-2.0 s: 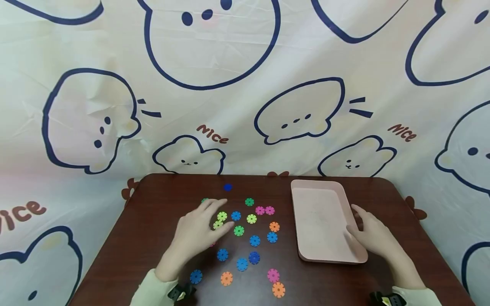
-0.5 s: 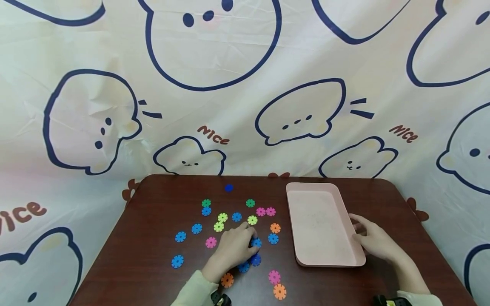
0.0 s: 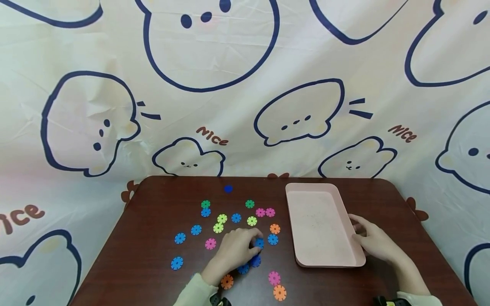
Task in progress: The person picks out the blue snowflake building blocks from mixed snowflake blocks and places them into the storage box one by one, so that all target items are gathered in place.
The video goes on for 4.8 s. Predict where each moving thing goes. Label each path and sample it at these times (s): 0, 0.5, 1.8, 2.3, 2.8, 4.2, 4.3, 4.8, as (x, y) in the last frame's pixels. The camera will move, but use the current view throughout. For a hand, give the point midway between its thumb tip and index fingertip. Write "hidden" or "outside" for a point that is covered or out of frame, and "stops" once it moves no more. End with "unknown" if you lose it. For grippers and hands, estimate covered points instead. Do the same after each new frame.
blue snowflake block: (260, 243) (277, 238) (305, 244) stops
left hand: (258, 243) (274, 238) (303, 243) (296, 231) (273, 233) (270, 242) stops

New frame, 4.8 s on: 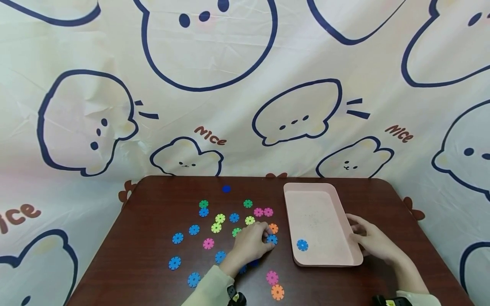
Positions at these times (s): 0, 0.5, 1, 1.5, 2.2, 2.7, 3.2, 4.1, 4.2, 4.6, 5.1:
blue snowflake block: (273, 240) (278, 234) (297, 228) (300, 230) stops
blue snowflake block: (243, 269) (243, 269) (243, 269) (243, 269) (243, 269) (243, 269) (243, 269) (240, 265) (241, 266) (243, 265) (266, 243)
left hand: (268, 241) (275, 234) (294, 228) (299, 230) (298, 230) (270, 233) (243, 249) (238, 268) (239, 268) (242, 267) (264, 244)

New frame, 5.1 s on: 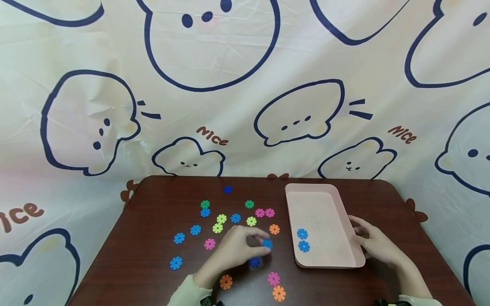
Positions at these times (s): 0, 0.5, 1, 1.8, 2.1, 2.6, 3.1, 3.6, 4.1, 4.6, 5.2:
blue snowflake block: (267, 244) (295, 220) (301, 218) (302, 223) stops
left hand: (265, 245) (292, 219) (300, 218) (298, 215) (290, 212) (267, 210) (244, 213) (233, 217) (232, 219) (234, 218) (242, 214)

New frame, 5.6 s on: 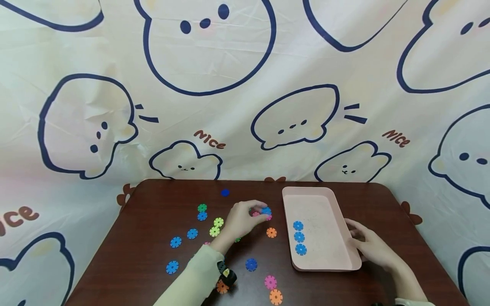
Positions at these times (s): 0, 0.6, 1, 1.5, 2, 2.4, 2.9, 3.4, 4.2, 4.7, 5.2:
blue snowflake block: (266, 212) (295, 212) (297, 215) stops
blue snowflake block: (202, 216) (202, 216) (202, 216) (202, 216) (202, 216) (202, 216) (202, 216) (202, 215) (200, 216) (202, 214) (209, 208)
left hand: (263, 212) (292, 212) (294, 214) (288, 210) (257, 206) (232, 206) (211, 210) (199, 214) (197, 216) (198, 215) (207, 208)

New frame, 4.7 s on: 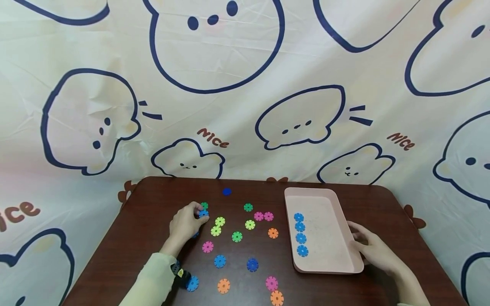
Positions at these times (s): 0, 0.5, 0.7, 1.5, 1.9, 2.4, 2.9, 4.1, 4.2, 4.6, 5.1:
blue snowflake block: (204, 213) (212, 207) (224, 204) (267, 200) (286, 202) (295, 203) (297, 206) (294, 210) stops
left hand: (200, 214) (209, 207) (220, 205) (265, 200) (282, 202) (292, 203) (294, 204) (270, 206) (266, 207) (247, 216) (228, 227)

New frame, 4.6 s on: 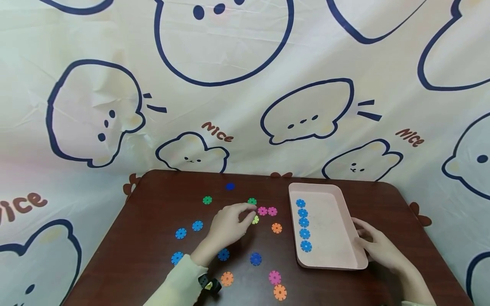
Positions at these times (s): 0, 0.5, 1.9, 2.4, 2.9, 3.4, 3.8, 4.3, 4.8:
blue snowflake block: (224, 254) (224, 254) (224, 254) (227, 254) (246, 247) (282, 242) (304, 241) (324, 246) (327, 250)
left hand: (252, 211) (232, 222) (221, 257) (225, 255) (244, 248) (279, 243) (301, 241) (322, 246) (325, 251)

